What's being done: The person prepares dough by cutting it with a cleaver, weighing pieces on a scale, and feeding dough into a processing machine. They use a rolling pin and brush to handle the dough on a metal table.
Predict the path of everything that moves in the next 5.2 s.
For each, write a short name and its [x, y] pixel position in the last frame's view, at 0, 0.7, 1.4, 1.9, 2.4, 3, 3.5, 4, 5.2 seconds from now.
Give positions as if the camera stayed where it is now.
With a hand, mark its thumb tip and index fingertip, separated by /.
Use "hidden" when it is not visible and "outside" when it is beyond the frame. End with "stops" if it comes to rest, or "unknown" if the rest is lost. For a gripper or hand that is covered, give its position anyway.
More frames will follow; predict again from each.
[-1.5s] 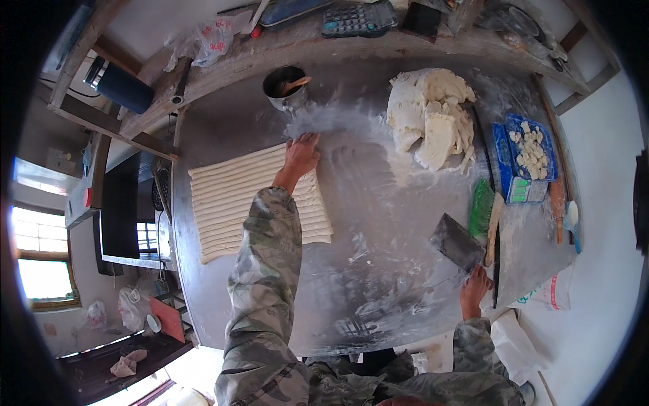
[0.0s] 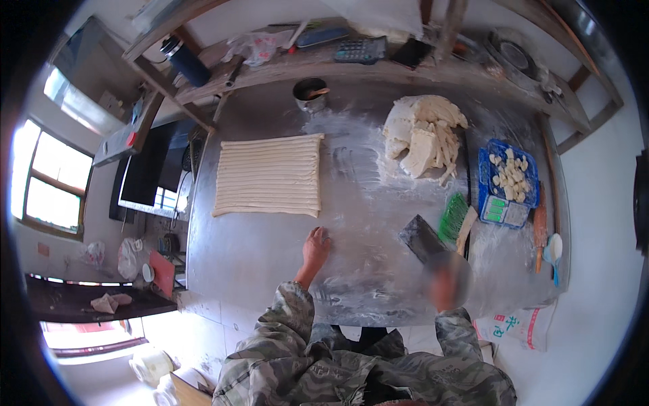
cleaver with wooden handle: [424, 242] [409, 246] [316, 184] [307, 151] [310, 148] [313, 149] [319, 152] [323, 143] [314, 191]
left hand: [328, 240]/[322, 228] [323, 213]/[323, 213] [289, 204]/[294, 203] [289, 155]/[293, 153] [320, 132]/[318, 139] [328, 134]/[328, 141] [334, 138]/[331, 145] [296, 181]/[295, 175] [330, 168]/[326, 180]
right hand: [434, 280]/[440, 265] [408, 288]/[417, 278] [329, 236]/[331, 233] [319, 188]/[321, 190] [318, 180]/[321, 183] [320, 180]/[323, 181] [326, 186]/[329, 186] [328, 181]/[331, 183] [318, 225]/[320, 229]

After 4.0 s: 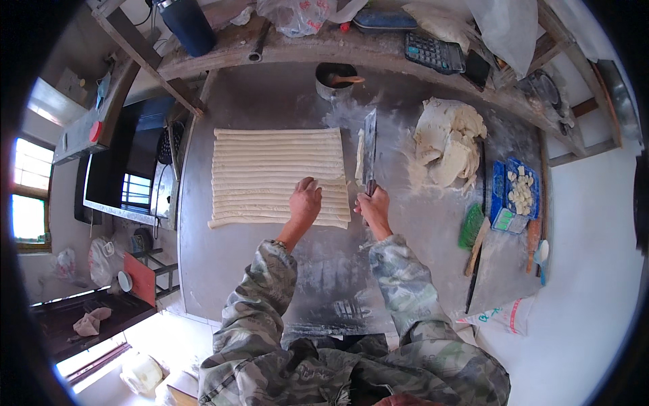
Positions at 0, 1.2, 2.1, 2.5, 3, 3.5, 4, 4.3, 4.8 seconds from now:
cleaver with wooden handle: [370, 152] [352, 207] [415, 230] [423, 240] [432, 231] stops
handful of small dough trimmings: [360, 157] [363, 155] [360, 170] [356, 202] [366, 225] [373, 255] [385, 261] [381, 254] [361, 252]
left hand: [319, 187]/[316, 180] [358, 174]/[349, 185] [368, 161]/[361, 142] [372, 176]/[371, 158] [363, 253]/[341, 238] [383, 266]/[365, 239] [389, 265]/[389, 241] [392, 258]/[394, 247] [368, 253]/[371, 242]
right hand: [360, 191]/[363, 193] [350, 240]/[351, 245] [409, 268]/[404, 266] [428, 273]/[425, 273] [381, 211]/[380, 197] [377, 251]/[373, 241] [397, 249]/[396, 237] [403, 249]/[400, 241] [420, 278]/[418, 272]

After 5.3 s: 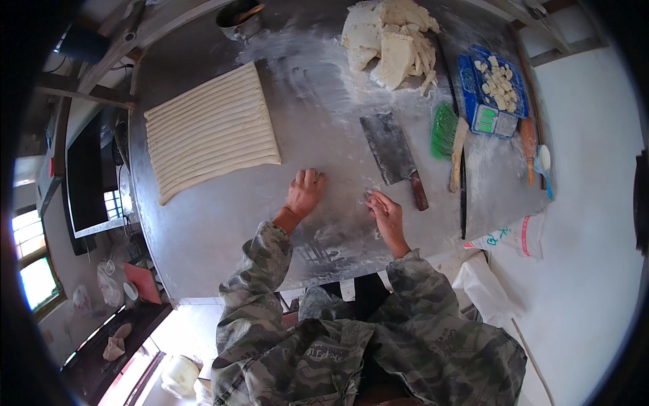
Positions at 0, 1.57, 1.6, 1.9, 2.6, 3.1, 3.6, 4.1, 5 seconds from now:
green-bristled hand brush: [449, 135] [449, 135] [449, 135] [449, 135] [449, 135] [459, 140] [449, 144] [471, 139] [452, 143]
long thin black rod: [454, 109] [454, 109] [454, 109] [454, 109] [454, 109] [454, 109] [454, 109] [479, 129] [538, 110]
handful of small dough trimmings: [312, 182] [491, 71] [490, 72] [497, 82] stops
left hand: [318, 182]/[322, 177] [497, 71]/[490, 65] [498, 72]/[491, 65] [501, 66]/[490, 60] [421, 90]/[411, 85] [463, 180]/[450, 156] [456, 184]/[440, 173] [459, 164]/[459, 175] [451, 172]/[440, 177]
right hand: [373, 201]/[372, 192] [486, 178]/[493, 165] [486, 179]/[493, 166] [487, 178]/[493, 165] [485, 178]/[492, 162] [486, 179]/[492, 164] [483, 177]/[489, 164] [480, 213]/[472, 210] [549, 186]/[547, 184]

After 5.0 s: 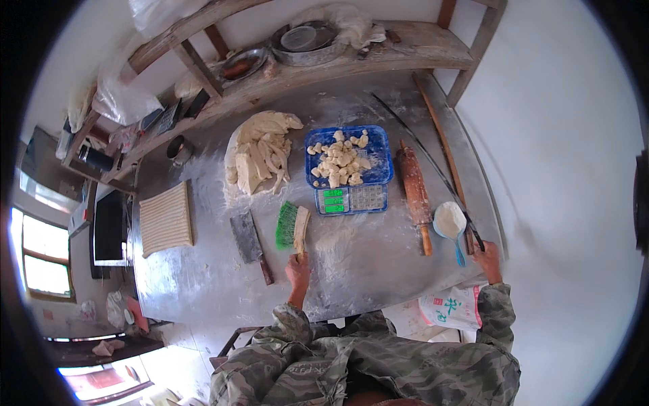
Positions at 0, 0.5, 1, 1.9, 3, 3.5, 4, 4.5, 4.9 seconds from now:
green-bristled hand brush: [293, 227] [286, 220] [303, 207] [388, 48] [382, 35] stops
long thin black rod: [430, 158] [444, 144] stops
clump of dough offcuts: [262, 162] [262, 162] [262, 162] [262, 162] [265, 162] [270, 162] [268, 180] [260, 193] [320, 147]
left hand: [306, 253]/[303, 257] [300, 248]/[297, 253] [314, 249]/[309, 244] [254, 200]/[247, 197] [265, 177]/[251, 175] [272, 178]/[261, 178] [270, 197]/[263, 194] [253, 206]/[250, 200] [307, 161]/[304, 154]
right hand: [477, 248]/[474, 245] [472, 201]/[476, 196] [310, 244]/[308, 240] [411, 75]/[397, 73] [280, 145]/[286, 136] [278, 145]/[285, 140] [275, 163]/[281, 159] [273, 174]/[279, 170] [345, 127]/[351, 122]

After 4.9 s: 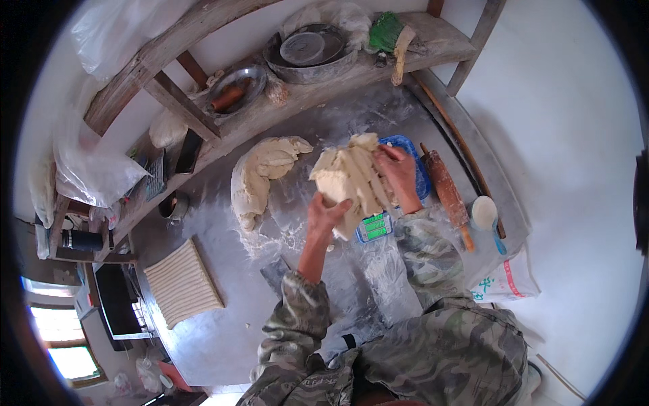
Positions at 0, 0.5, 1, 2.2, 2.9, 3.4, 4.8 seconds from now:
cleaver with wooden handle: [275, 274] [275, 274] [275, 274] [275, 274] [275, 274] [275, 274] [315, 283]
clump of dough offcuts: [354, 181] [376, 175] [373, 170] stops
small dough scrap: hidden hidden hidden [327, 250] [322, 250] [364, 198] hidden
left hand: [349, 202]/[336, 191] [373, 174]/[346, 159] [373, 180]/[345, 158] [347, 187]/[329, 171] [322, 252]/[318, 248] [362, 196]/[356, 187] [257, 222]/[229, 213]
right hand: [378, 154]/[380, 145] [401, 159]/[403, 155] [392, 170]/[397, 152] [401, 207]/[405, 192] [399, 264]/[397, 254] [408, 262]/[407, 252] [352, 299]/[353, 302]

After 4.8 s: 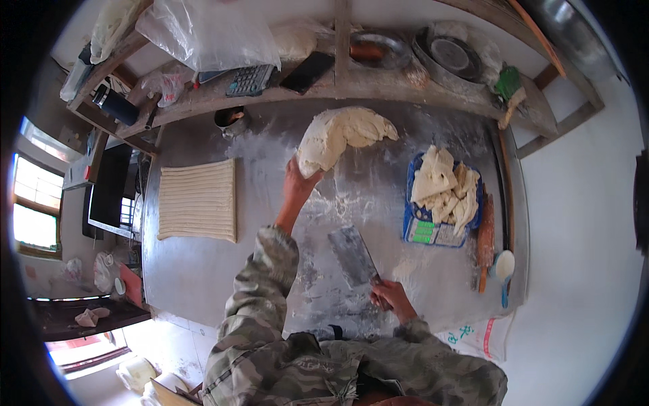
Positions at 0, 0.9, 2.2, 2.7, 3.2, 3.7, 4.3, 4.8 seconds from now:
cleaver with wooden handle: [354, 258] [375, 222] [320, 241] [317, 246] [318, 242] [378, 280] [371, 276] [370, 273]
large curved dough lump: [336, 131] [332, 166] [331, 217] stops
thick wedge of dough: hidden hidden [306, 266] [306, 266] [317, 272] [323, 279] [396, 261] [473, 190]
left hand: [322, 175]/[296, 153] [340, 205]/[313, 188] [283, 216]/[286, 227] [285, 220]/[286, 230] [317, 250]/[303, 242] [308, 266]/[305, 271] [363, 246]/[353, 234] [447, 161]/[435, 149]
right hand: [375, 287]/[373, 291] [395, 269]/[394, 269] [344, 264]/[346, 255] [342, 269]/[342, 253] [346, 269]/[348, 259] [400, 313]/[399, 311] [416, 299]/[416, 295] [429, 310]/[430, 306]

